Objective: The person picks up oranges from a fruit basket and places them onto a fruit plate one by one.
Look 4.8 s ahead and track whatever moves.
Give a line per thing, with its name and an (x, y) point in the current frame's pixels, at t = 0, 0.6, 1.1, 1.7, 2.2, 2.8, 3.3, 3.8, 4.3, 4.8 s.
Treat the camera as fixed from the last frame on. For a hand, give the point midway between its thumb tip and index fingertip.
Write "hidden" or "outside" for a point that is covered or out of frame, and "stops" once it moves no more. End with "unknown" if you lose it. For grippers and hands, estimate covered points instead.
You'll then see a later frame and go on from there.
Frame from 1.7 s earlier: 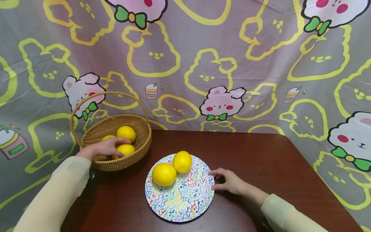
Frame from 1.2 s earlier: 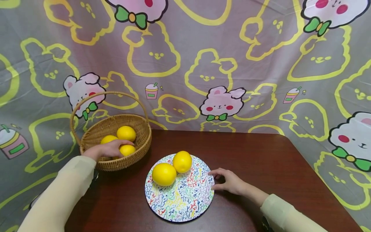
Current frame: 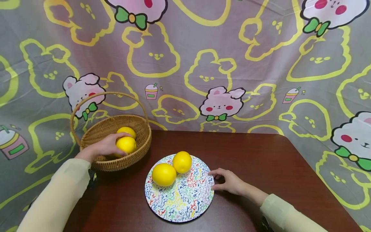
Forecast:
yellow orange: (126, 146) (128, 139) (134, 140) (149, 147) (162, 151) (173, 158) (181, 163) (188, 170) (192, 180) (194, 183)
left hand: (129, 146) (131, 140) (137, 141) (153, 147) (166, 153) (177, 161) (185, 165) (192, 173) (196, 182) (198, 185)

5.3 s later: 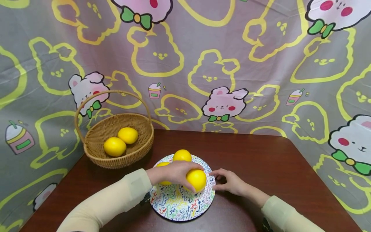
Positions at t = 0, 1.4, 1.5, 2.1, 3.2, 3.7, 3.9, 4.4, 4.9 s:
left hand: (200, 181) (194, 177) (193, 176) (176, 163) (147, 144) (138, 136) (135, 134) (126, 135) (122, 142)

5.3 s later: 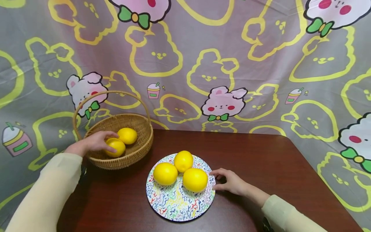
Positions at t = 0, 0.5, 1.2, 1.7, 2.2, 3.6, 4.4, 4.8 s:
yellow orange: (115, 148) (116, 149) (116, 149) (122, 151) (122, 152) (128, 138) (139, 143) (147, 153)
left hand: (118, 144) (118, 145) (118, 149) (122, 152) (124, 152) (131, 138) (141, 142) (149, 153)

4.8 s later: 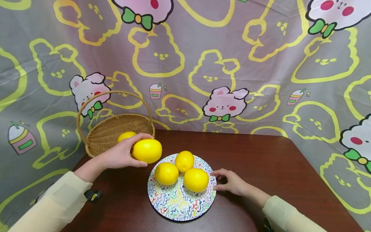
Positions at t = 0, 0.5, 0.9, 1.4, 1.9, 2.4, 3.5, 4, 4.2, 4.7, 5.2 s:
yellow orange: (147, 151) (153, 169) (157, 182) (160, 191) (161, 192) (163, 195) (164, 195) (162, 194) stops
left hand: (150, 152) (156, 171) (160, 184) (162, 193) (163, 195) (164, 198) (165, 197) (163, 197) (162, 196) (161, 194) (159, 187)

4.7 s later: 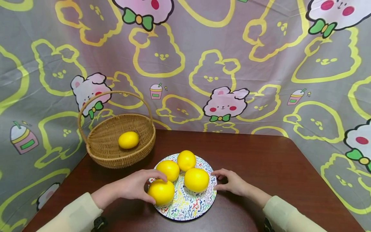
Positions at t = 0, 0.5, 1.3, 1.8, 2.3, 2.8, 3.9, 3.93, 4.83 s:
left hand: (161, 193) (160, 187) (150, 160) (141, 146) (135, 137) (133, 135) (130, 138) stops

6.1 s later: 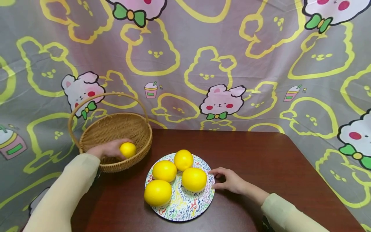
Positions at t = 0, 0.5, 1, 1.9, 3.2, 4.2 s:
yellow orange: (128, 150) (127, 149) (126, 143) (124, 133) (148, 145) (168, 164)
left hand: (129, 152) (129, 151) (129, 145) (128, 133) (153, 147) (173, 167)

